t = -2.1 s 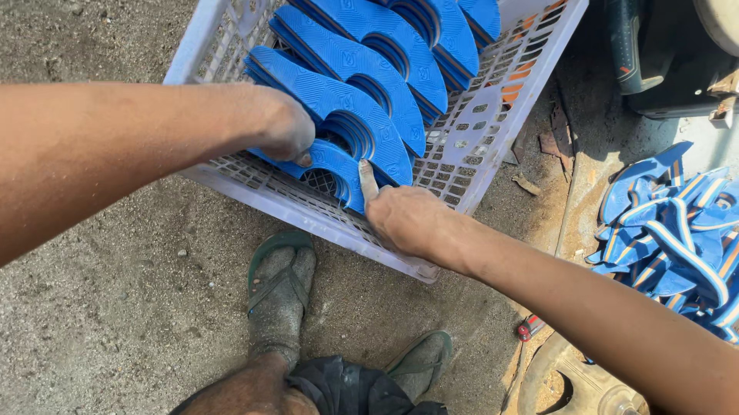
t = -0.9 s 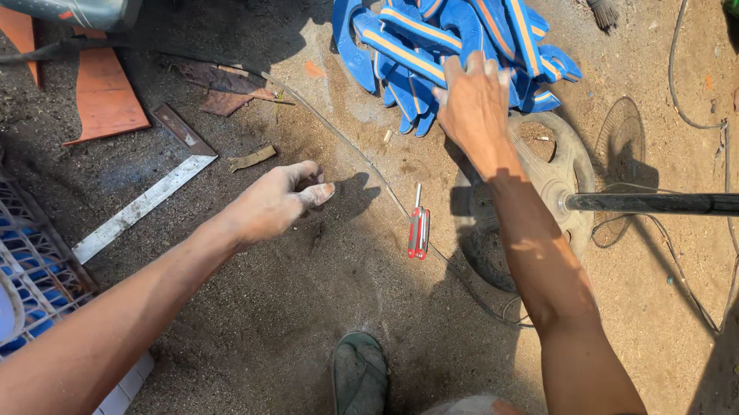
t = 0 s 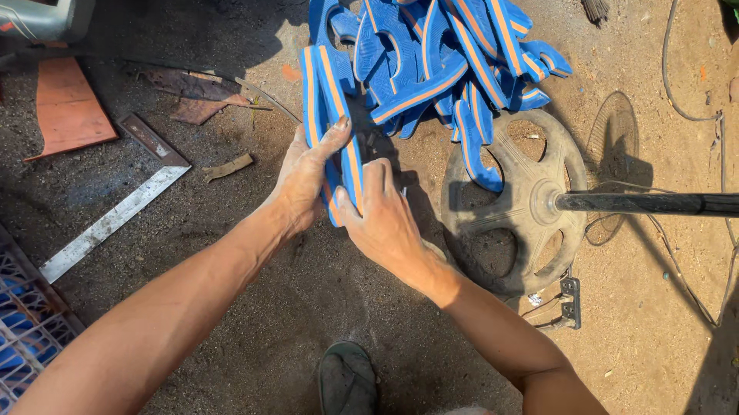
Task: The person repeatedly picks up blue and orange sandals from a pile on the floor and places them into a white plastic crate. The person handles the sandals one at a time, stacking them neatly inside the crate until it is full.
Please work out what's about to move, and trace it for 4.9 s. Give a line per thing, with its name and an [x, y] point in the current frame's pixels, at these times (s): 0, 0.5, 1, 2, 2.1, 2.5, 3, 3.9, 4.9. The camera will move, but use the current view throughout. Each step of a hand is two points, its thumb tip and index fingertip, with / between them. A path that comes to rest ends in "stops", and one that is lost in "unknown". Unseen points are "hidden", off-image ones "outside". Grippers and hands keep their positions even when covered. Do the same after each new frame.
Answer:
blue and orange sandal piece: [314, 127] [283, 156] [190, 134] outside outside outside outside hidden hidden
blue and orange sandal piece: [343, 129] [300, 152] [208, 123] outside outside outside outside hidden hidden
blue and orange sandal piece: [420, 93] [383, 83] [192, 138] hidden outside outside outside hidden hidden
blue and orange sandal piece: hidden hidden hidden hidden hidden hidden hidden [413, 56] [318, 131]
left hand: [334, 129]/[332, 127] [309, 170]/[300, 148] [226, 158]/[211, 119] unknown
right hand: [347, 192]/[369, 172] [418, 92]/[421, 71] [249, 230]/[252, 144] outside outside outside outside [383, 87]/[413, 76] [431, 126]/[449, 114]

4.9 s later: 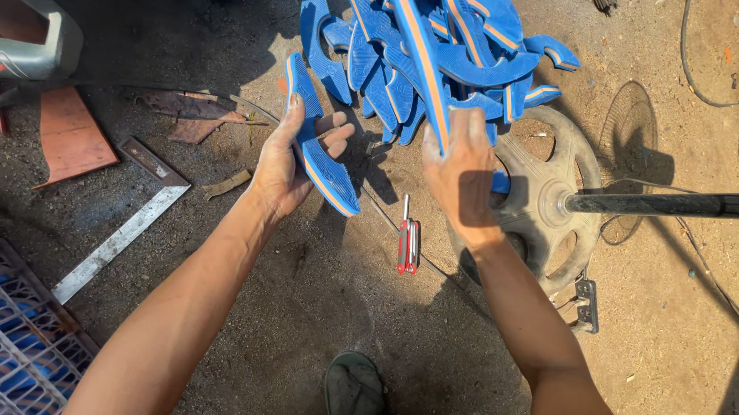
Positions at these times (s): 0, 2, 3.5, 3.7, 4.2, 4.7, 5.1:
blue and orange sandal piece: [314, 144] outside hidden hidden hidden hidden hidden
blue and orange sandal piece: [425, 69] outside hidden hidden hidden hidden hidden
blue and orange sandal piece: hidden hidden [430, 81] [408, 65] [356, 114] [274, 142] [276, 160]
blue and orange sandal piece: hidden hidden hidden hidden hidden [418, 78] [292, 155]
left hand: [296, 103]/[319, 105] outside [254, 301]/[258, 249] [329, 250]/[327, 222] [331, 152]/[335, 145] [282, 140]/[283, 143] [296, 147]/[290, 142]
right hand: [430, 133]/[448, 120] outside [352, 117]/[377, 86] [414, 105]/[426, 64] [352, 139]/[370, 122] [386, 91]/[399, 83] [314, 145]/[331, 147]

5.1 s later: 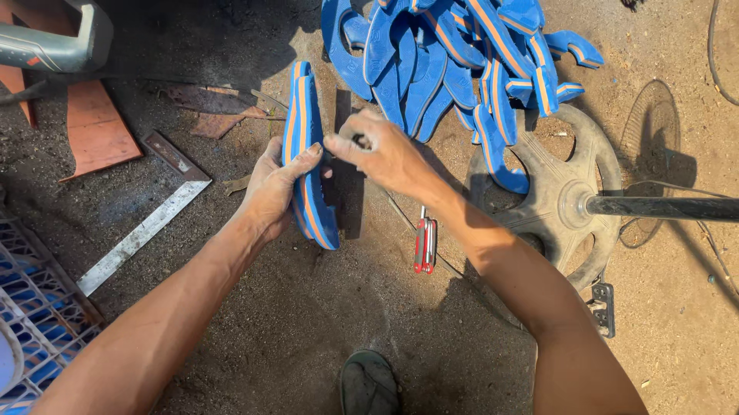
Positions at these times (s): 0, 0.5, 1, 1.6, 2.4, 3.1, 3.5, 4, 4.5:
blue and orange sandal piece: [296, 161] [248, 199] [211, 187] outside outside outside hidden hidden hidden
blue and orange sandal piece: [309, 156] [275, 177] [242, 160] [56, 196] outside outside hidden hidden hidden
blue and orange sandal piece: hidden outside [281, 149] [52, 172] outside outside hidden hidden hidden
blue and orange sandal piece: [337, 48] [337, 48] [337, 48] [337, 48] [337, 48] [337, 48] [337, 48] [340, 14] [246, 134]
left hand: [315, 147]/[308, 141] [270, 169]/[266, 153] [236, 167]/[209, 147] [74, 245]/[8, 151] outside outside [83, 313]/[75, 258] [271, 235]/[264, 215] [263, 127]/[259, 120]
right hand: [333, 145]/[349, 147] outside [313, 234]/[320, 202] [211, 326]/[159, 184] outside outside [241, 179]/[250, 150] [343, 80]/[351, 33] [305, 127]/[305, 111]

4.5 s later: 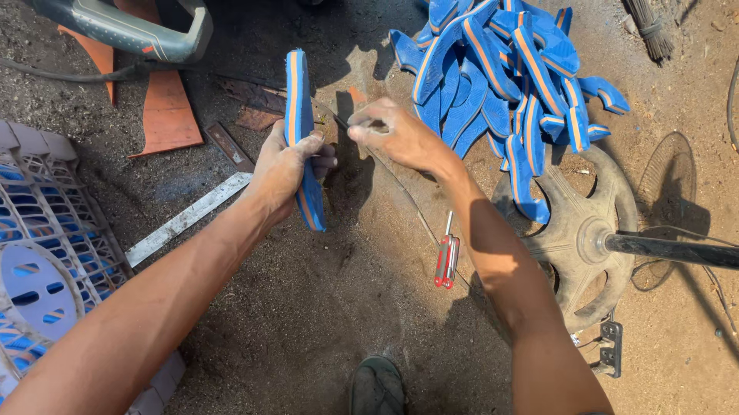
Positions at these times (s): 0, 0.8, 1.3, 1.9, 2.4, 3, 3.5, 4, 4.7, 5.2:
blue and orange sandal piece: [300, 138] [309, 164] [269, 172] [224, 165] outside outside outside outside hidden hidden
blue and orange sandal piece: [445, 52] [330, 172] [290, 170] [246, 159] outside outside outside outside hidden hidden
blue and orange sandal piece: [421, 81] [421, 81] [401, 114] [352, 108] outside outside outside outside hidden hidden
left hand: [316, 134]/[310, 127] [338, 158]/[322, 141] [294, 164]/[274, 143] [247, 157]/[224, 134] outside outside outside outside unknown
right hand: [353, 138]/[353, 123] [363, 179]/[365, 163] [425, 125]/[398, 114] [368, 103]/[345, 117] outside outside outside outside [94, 295]/[30, 265] [461, 130]/[463, 100]

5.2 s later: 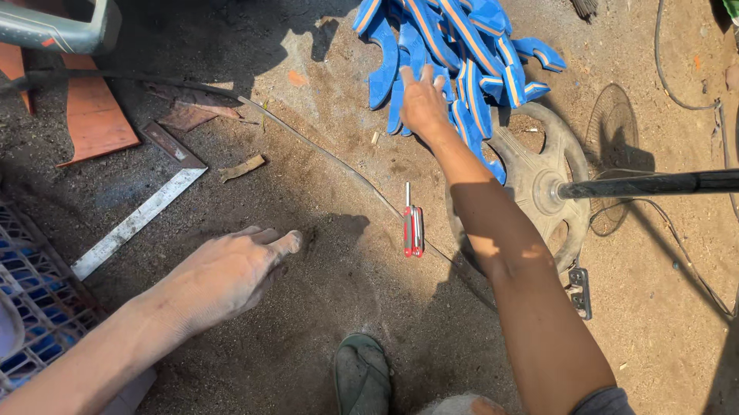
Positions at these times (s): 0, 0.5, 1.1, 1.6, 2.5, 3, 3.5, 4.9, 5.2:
blue and orange sandal piece: [409, 75] [407, 76] [249, 184] [238, 177] [240, 194] [64, 195] outside hidden hidden
blue and orange sandal piece: [387, 63] [387, 63] [383, 46] [357, 107] [261, 177] [94, 160] outside hidden hidden
blue and orange sandal piece: hidden hidden hidden hidden [440, 125] [125, 112] outside hidden hidden
left hand: [261, 275]/[293, 238] [305, 227]/[301, 215] [267, 164]/[264, 164] [258, 162]/[249, 159] [275, 189]/[253, 164] [85, 166]/[111, 145] outside outside [155, 270]/[156, 229]
right hand: [409, 106]/[407, 75] [419, 94]/[403, 79] [349, 91]/[363, 88] [348, 146]/[353, 128] [437, 178]/[452, 167] [193, 271]/[195, 127] outside [218, 172]/[223, 136] [411, 95]/[447, 56]

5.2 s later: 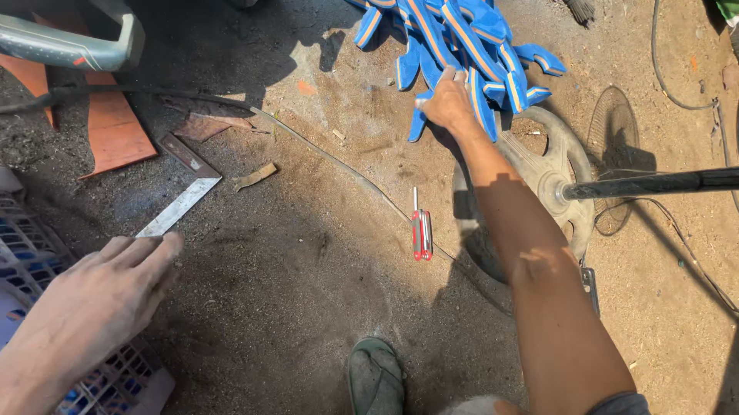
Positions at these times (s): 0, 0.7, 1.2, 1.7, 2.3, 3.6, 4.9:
blue and orange sandal piece: hidden [429, 69] [327, 182] [271, 165] [215, 230] outside hidden
blue and orange sandal piece: hidden hidden hidden [312, 148] [237, 225] outside hidden
blue and orange sandal piece: hidden [414, 112] [414, 112] [414, 112] [422, 99] hidden hidden
left hand: [170, 282]/[171, 242] [167, 275]/[163, 238] [313, 177]/[324, 167] [261, 153]/[274, 150] [221, 208]/[228, 198] unknown
right hand: [416, 104]/[451, 65] [433, 107]/[445, 70] [348, 228]/[353, 192] [300, 184]/[311, 155] [437, 130]/[417, 105] unknown

